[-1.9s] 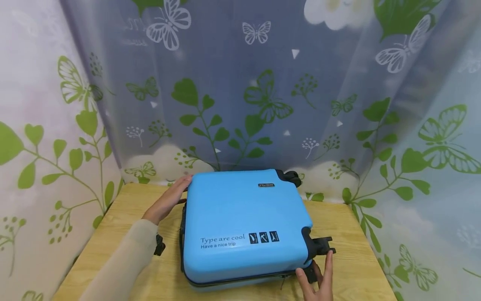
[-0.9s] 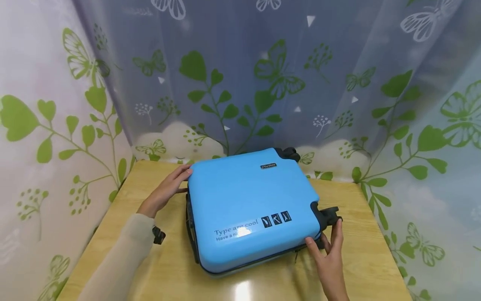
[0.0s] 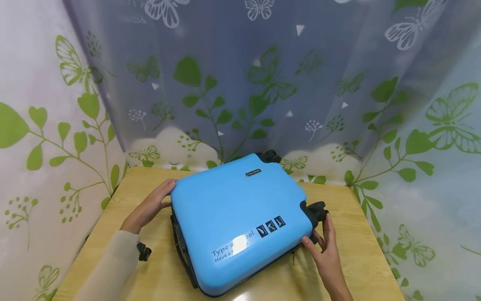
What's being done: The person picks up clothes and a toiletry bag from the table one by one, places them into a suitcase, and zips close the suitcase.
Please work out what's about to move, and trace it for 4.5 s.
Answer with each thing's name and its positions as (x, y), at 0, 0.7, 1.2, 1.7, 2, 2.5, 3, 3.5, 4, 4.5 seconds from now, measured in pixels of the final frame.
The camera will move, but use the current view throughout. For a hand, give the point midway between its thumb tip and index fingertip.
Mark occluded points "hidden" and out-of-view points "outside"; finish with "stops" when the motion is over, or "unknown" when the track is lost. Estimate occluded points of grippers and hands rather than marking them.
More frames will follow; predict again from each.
light blue hard-shell suitcase: (240, 219) (237, 220) (233, 223) (231, 224) (230, 223) stops
left hand: (182, 180) (179, 186) (177, 192) (174, 196) (174, 196) (172, 199) (175, 196) (182, 191) (181, 193) (178, 198)
right hand: (313, 219) (310, 213) (307, 210) (304, 208) (303, 207) (300, 204) (298, 208) (295, 214) (294, 212) (290, 203)

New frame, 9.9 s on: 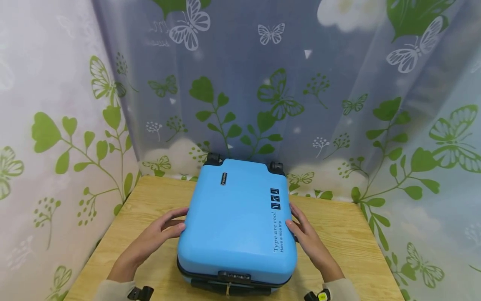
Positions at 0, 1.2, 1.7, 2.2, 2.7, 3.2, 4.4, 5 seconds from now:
left hand: (190, 213) (222, 277) (229, 289) (228, 288) (210, 280) (188, 272) (179, 226) (184, 216)

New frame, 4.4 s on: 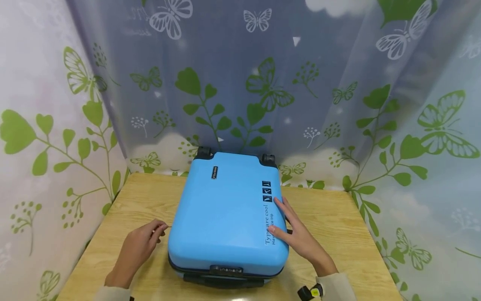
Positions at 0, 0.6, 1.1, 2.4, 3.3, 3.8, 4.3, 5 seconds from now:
light blue hard-shell suitcase: (229, 216) (230, 216) (229, 217) (230, 223) stops
left hand: (170, 223) (175, 213) (184, 194) (182, 208) (183, 175) (186, 171) (183, 173) (173, 186)

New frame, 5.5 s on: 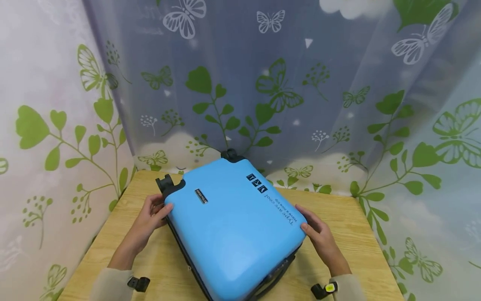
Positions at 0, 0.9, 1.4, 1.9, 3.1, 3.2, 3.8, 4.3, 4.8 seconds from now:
left hand: (171, 198) (172, 207) (175, 215) (205, 255) (188, 253) (184, 249) (167, 233) (161, 210) (160, 186)
right hand: (297, 212) (297, 191) (295, 189) (282, 199) unknown

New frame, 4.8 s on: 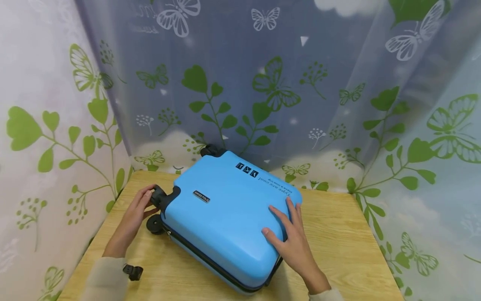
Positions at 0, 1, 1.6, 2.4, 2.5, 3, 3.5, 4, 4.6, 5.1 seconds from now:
light blue hard-shell suitcase: (230, 217) (236, 211) (242, 208) stops
left hand: (158, 186) (161, 206) (163, 214) (177, 226) (180, 232) (195, 253) (197, 251) (196, 250) (188, 249) (171, 232)

